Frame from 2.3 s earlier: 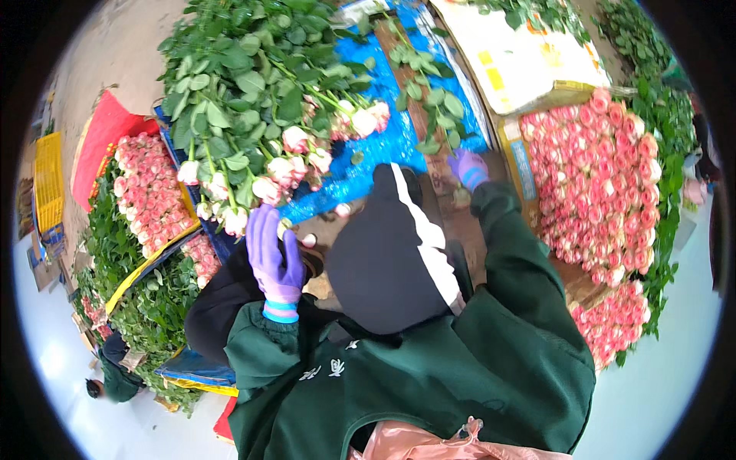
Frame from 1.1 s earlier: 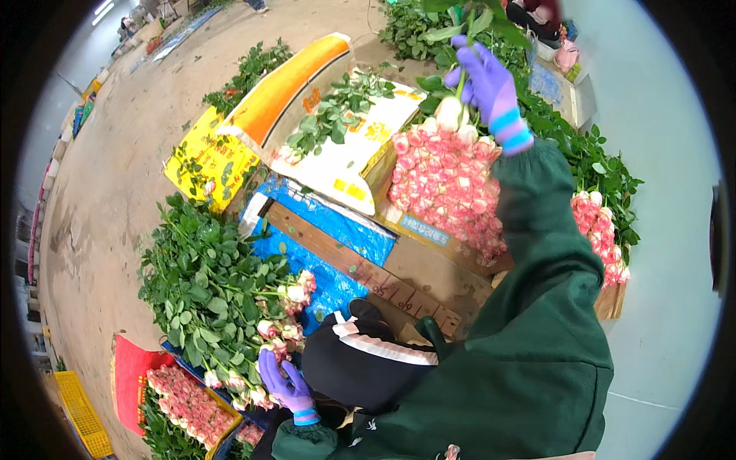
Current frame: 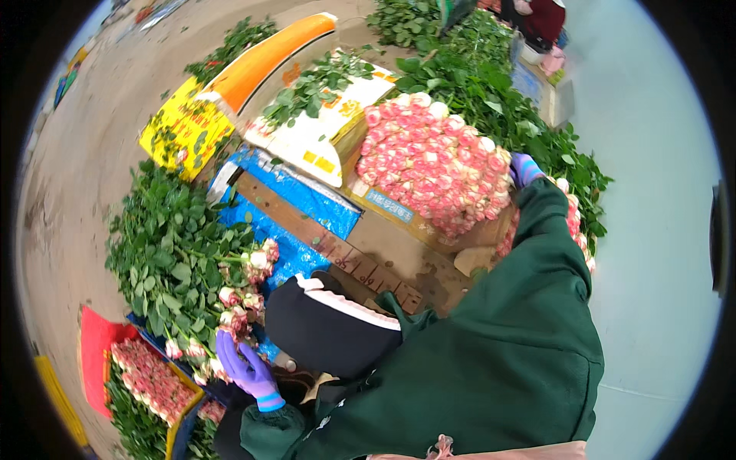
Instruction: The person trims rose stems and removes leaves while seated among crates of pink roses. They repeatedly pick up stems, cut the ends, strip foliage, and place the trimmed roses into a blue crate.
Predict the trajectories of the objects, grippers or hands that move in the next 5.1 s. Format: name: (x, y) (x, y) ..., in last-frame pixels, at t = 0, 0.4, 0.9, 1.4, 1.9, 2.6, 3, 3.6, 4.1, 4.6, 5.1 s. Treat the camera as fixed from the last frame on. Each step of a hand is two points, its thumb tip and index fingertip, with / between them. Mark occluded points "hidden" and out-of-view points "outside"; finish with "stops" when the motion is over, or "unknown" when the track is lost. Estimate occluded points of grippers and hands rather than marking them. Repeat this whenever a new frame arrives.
pink rose with leafy stem: hidden (146, 327) (161, 313) (113, 286) (163, 309) (131, 276) (278, 208) (296, 210) (303, 215) (286, 170) (554, 132)
left hand: (241, 343)/(229, 331) (196, 360)/(178, 353) (191, 394)/(179, 386) (199, 393)/(186, 386) (202, 380)/(188, 372) (196, 370)/(177, 324) (225, 366)/(213, 351) (228, 357)/(219, 345) (229, 362)/(221, 349) (224, 348)/(219, 334) (218, 334)/(213, 317)
right hand: (507, 167)/(508, 161) (408, 129)/(400, 101) (179, 313)/(185, 297) (134, 257)/(143, 259) (203, 294)/(209, 297) (174, 253)/(166, 267) (333, 238)/(335, 231) (345, 241)/(348, 238) (344, 247)/(348, 247) (337, 237)/(336, 226) (530, 154)/(535, 146)

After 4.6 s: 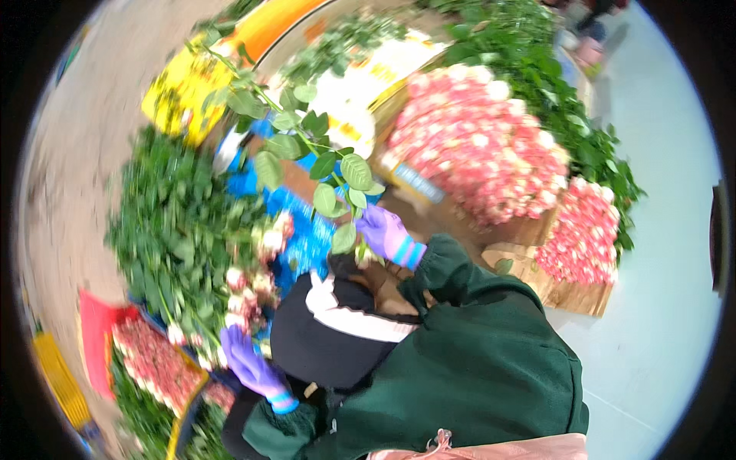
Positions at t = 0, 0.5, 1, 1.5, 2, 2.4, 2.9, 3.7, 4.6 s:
pink rose with leafy stem: (304, 143) (590, 129) hidden hidden hidden hidden hidden hidden hidden
pink rose with leafy stem: hidden hidden hidden (135, 336) (139, 254) (126, 256) (120, 284) (312, 149) (227, 141)
left hand: (231, 351)/(224, 332) (224, 337)/(216, 315) (230, 361)/(218, 343) (205, 405)/(195, 385) (209, 406)/(200, 385) (211, 399)/(202, 381) (201, 406)/(188, 379) outside/(331, 383) (153, 413)/(142, 396)
right hand: (359, 221)/(357, 208) (568, 148)/(573, 140) (553, 137)/(553, 133) (190, 270)/(178, 256) (160, 258)/(162, 238) (190, 279)/(190, 268) (170, 304)/(184, 308) (424, 317)/(320, 299) (268, 194)/(271, 182)

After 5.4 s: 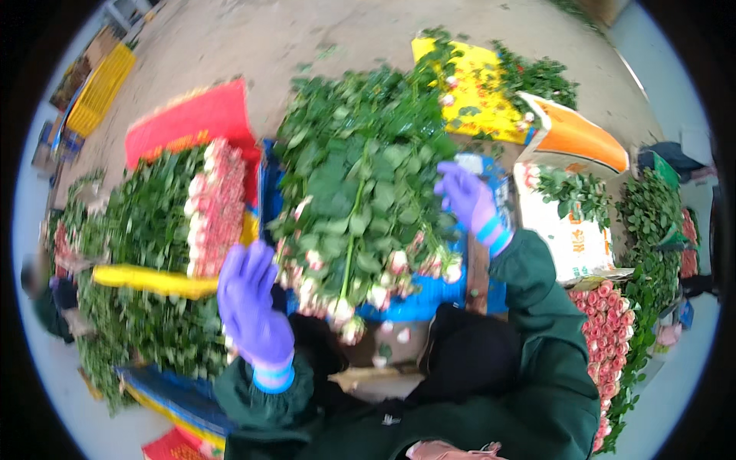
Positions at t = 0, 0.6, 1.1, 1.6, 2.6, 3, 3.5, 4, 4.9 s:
pink rose with leafy stem: hidden (378, 212) (370, 204) (427, 164) (398, 300) (522, 326) (503, 251) (480, 258) (475, 267)
left hand: (229, 290)/(234, 250) (227, 303)/(235, 263) (214, 312)/(219, 276) (244, 293)/(250, 263) (335, 411)/(346, 380) outside/(451, 452) (317, 364)/(321, 339) (344, 346)/(346, 326) (349, 350)/(346, 333)
right hand: (441, 182)/(435, 178) (373, 225)/(376, 229) (374, 225)/(373, 227) (456, 214)/(444, 186) (430, 349)/(403, 325) (514, 344)/(474, 332) (492, 302)/(493, 298) (478, 326)/(479, 323) (471, 324)/(470, 326)

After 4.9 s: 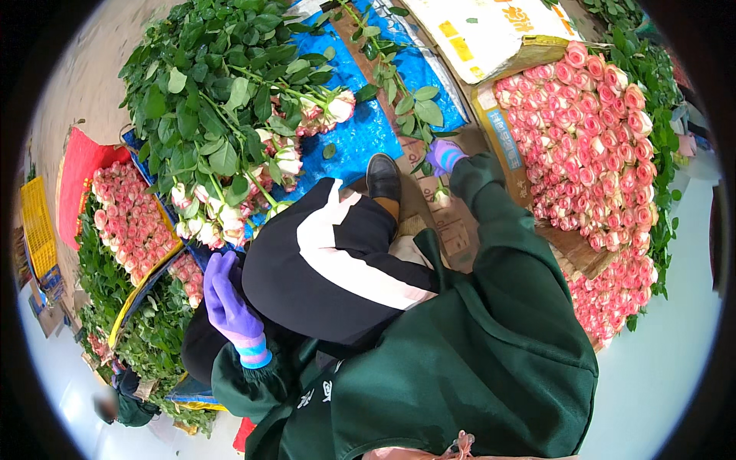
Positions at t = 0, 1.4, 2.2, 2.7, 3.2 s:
pink rose with leafy stem: (400, 92) (31, 276) (101, 242) (90, 257) (90, 257)
pink rose with leafy stem: hidden hidden hidden (237, 107) (219, 102)
left hand: (222, 277)/(221, 257) (93, 253)/(99, 240) (104, 215)/(108, 215) (87, 259)/(81, 243) (106, 252)/(106, 230)
right hand: (428, 157)/(430, 159) (63, 265)/(50, 242) (223, 83)/(225, 74) (231, 129)/(262, 120) (230, 127)/(235, 129)

